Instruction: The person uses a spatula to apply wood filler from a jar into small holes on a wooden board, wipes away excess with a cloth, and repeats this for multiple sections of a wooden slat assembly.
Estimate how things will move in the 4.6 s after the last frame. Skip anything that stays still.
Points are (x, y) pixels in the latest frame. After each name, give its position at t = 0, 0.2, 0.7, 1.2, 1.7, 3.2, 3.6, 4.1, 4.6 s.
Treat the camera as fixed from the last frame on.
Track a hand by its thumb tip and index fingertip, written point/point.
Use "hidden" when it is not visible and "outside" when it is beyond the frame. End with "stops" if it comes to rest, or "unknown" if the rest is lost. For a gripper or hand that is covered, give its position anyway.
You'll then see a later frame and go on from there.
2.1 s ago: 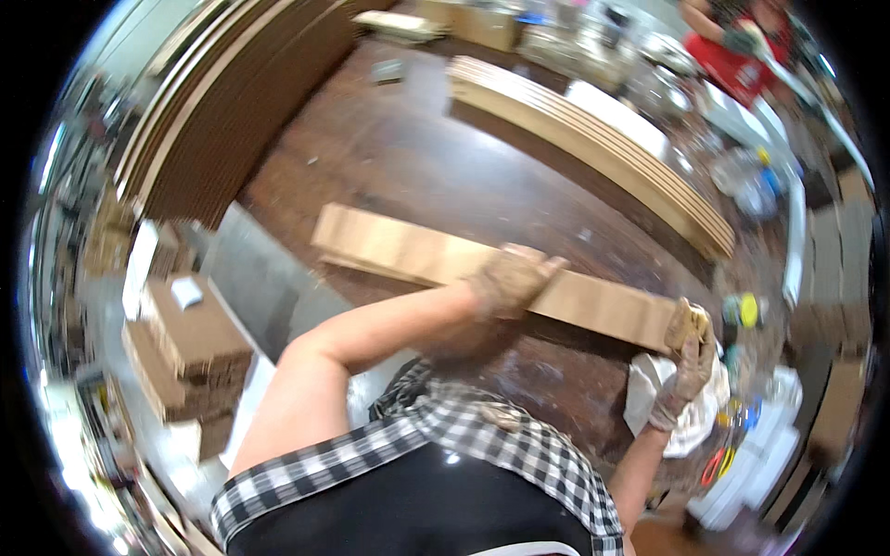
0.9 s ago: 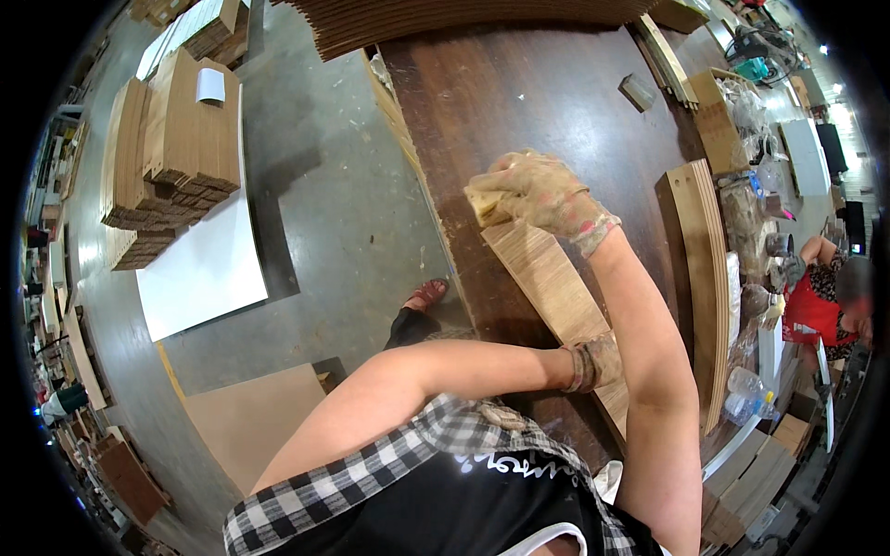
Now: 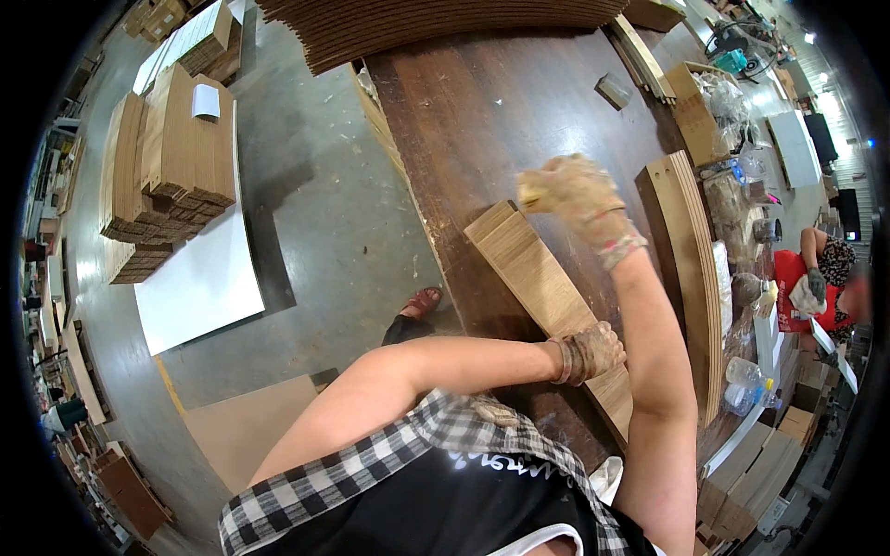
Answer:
pair of wooden slats with holes: (573, 322) (568, 321) (579, 342) (588, 361) (553, 397) (574, 361) (571, 354) (559, 367) (544, 391)
stained yellow sponge block: (534, 192) (590, 210) (656, 381) (654, 474) (651, 472) (612, 474) stops
left hand: (587, 369)/(621, 352) (569, 374)/(614, 349) (526, 213)/(530, 176) (548, 358)/(597, 321) (514, 388)/(536, 356) (506, 359)/(557, 335) (524, 343)/(572, 306) (511, 348)/(570, 322) (499, 370)/(557, 349)
right hand: (537, 207)/(525, 186) (608, 224)/(602, 196) (663, 400)/(669, 385) (655, 489)/(661, 480) (653, 488)/(657, 479) (612, 488)/(614, 476) stops

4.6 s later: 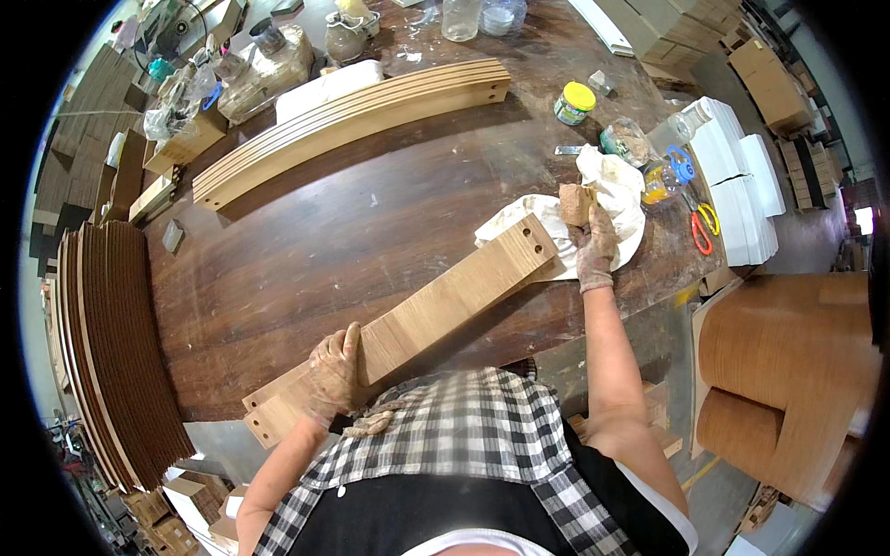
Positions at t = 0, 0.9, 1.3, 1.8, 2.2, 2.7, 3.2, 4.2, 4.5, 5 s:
pair of wooden slats with holes: (410, 325) (360, 324) (356, 318) (357, 321) (361, 316) (357, 314) (346, 320) (338, 329) stops
stained yellow sponge block: (574, 204) (553, 202) (544, 210) (506, 192) (526, 244) (541, 245) (527, 262) (504, 230) (537, 287) (552, 217)
white cloth: (587, 220) (601, 228) (615, 238) (615, 238) (615, 238) (615, 238) (615, 238) (615, 238) (615, 238) (594, 231)
left hand: (374, 375)/(352, 321) (318, 367)/(306, 315) (323, 368)/(304, 308) (341, 360)/(317, 307) (337, 360)/(314, 310) (324, 363)/(298, 312) (319, 366)/(295, 316) (312, 375)/(287, 321) (313, 375)/(290, 324) (314, 363)/(294, 316)
right hand: (597, 205)/(591, 200) (565, 207)/(562, 196) (566, 210)/(563, 193) (508, 198)/(508, 178) (531, 248)/(541, 223) (549, 251)/(559, 231) (532, 262)/(542, 241) (510, 238)/(523, 215) (545, 285)/(559, 259) (571, 215)/(585, 193)

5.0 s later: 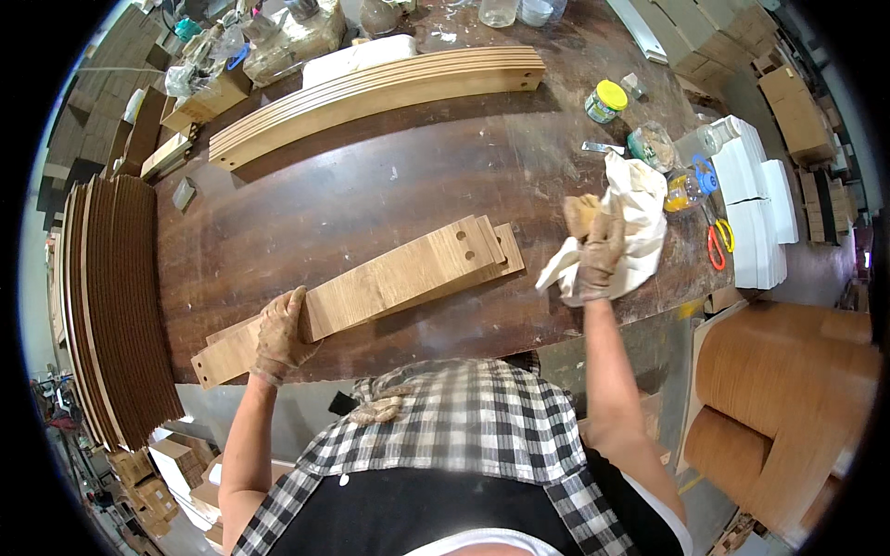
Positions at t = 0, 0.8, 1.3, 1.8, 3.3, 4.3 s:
pair of wooden slats with holes: (348, 297) (340, 308) (348, 310) (347, 304) (405, 278) (450, 268)
stained yellow sponge block: (580, 214) (530, 211) (657, 185) (488, 130) (205, 309) (221, 277)
white cloth: (622, 234) (578, 208) (621, 212) (639, 226) stops
left hand: (318, 335)/(304, 284) (323, 340)/(309, 289) (351, 322)/(343, 279) (399, 290)/(394, 256) (447, 259)/(443, 256) (504, 259)/(502, 251)
right hand: (600, 214)/(616, 194) (551, 209)/(557, 188) (656, 198)/(636, 190) (514, 130)/(507, 108) (205, 314)/(202, 304) (221, 281)/(217, 267)

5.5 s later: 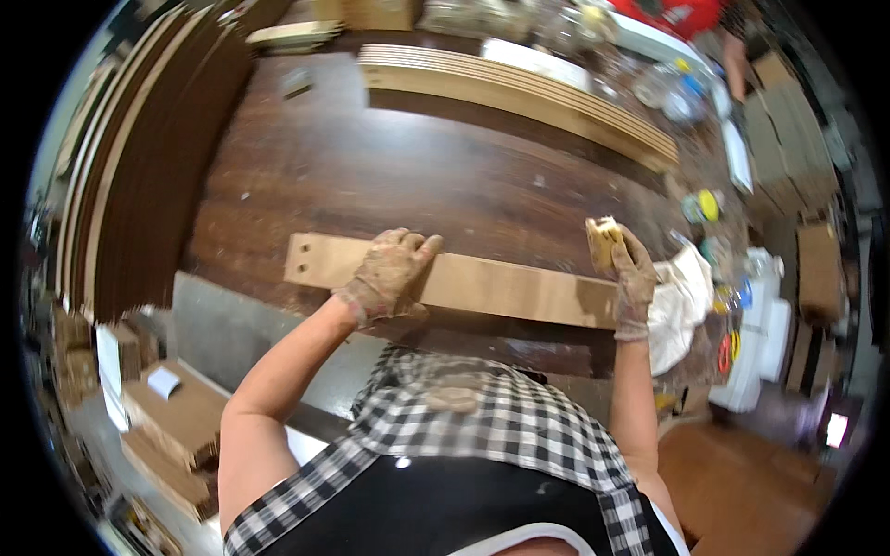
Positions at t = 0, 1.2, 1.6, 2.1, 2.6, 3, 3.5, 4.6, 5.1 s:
pair of wooden slats with holes: (459, 281) (483, 300) (482, 315) (489, 309) (485, 305) (345, 212) (103, 139) hidden hidden
stained yellow sponge block: (604, 243) (637, 267) (598, 266) (653, 270) (680, 282) (659, 239) (572, 192) (658, 293) (676, 298)
left hand: (427, 297)/(442, 238) (438, 317)/(463, 264) (430, 329)/(455, 275) (458, 329)/(490, 271) (459, 314)/(480, 270) (346, 246)/(325, 174) (125, 145)/(105, 112) (455, 315)/(479, 262) (469, 304)/(465, 253)
right hand: (617, 247)/(618, 229) (646, 275)/(649, 258) (605, 283)/(608, 255) (662, 278)/(669, 263) (678, 294)/(687, 276) (670, 251)/(673, 234) (585, 200)/(593, 181) (673, 300)/(677, 288) (673, 272)/(675, 261)

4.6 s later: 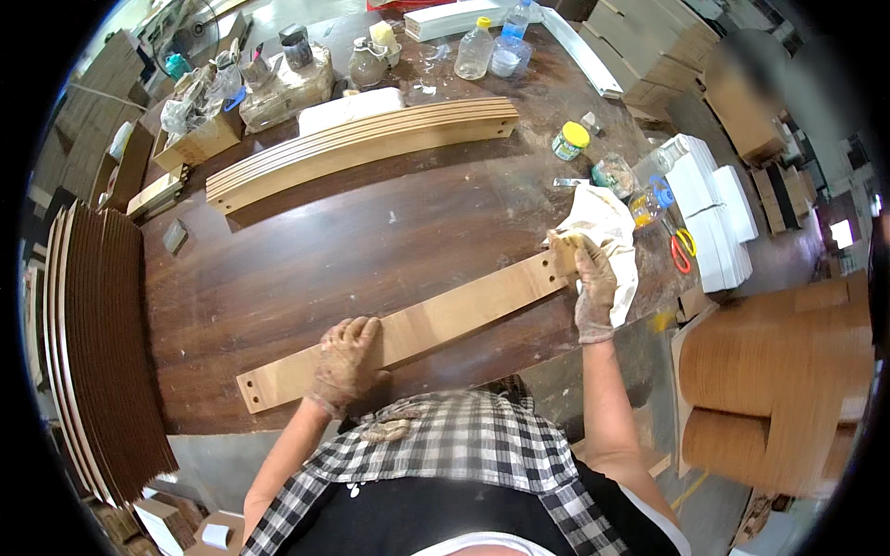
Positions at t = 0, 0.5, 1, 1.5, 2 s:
stained yellow sponge block: (563, 253) (605, 236) (620, 238) (610, 225) (616, 166)
left hand: (385, 375)/(378, 321) (390, 360)/(362, 319) (270, 339)/(246, 321) (353, 323)/(343, 290) (494, 279)/(499, 244)
right hand: (581, 252)/(581, 236) (587, 215)/(586, 203) (607, 240)/(611, 224) (622, 225)/(624, 214) (617, 171)/(624, 155)

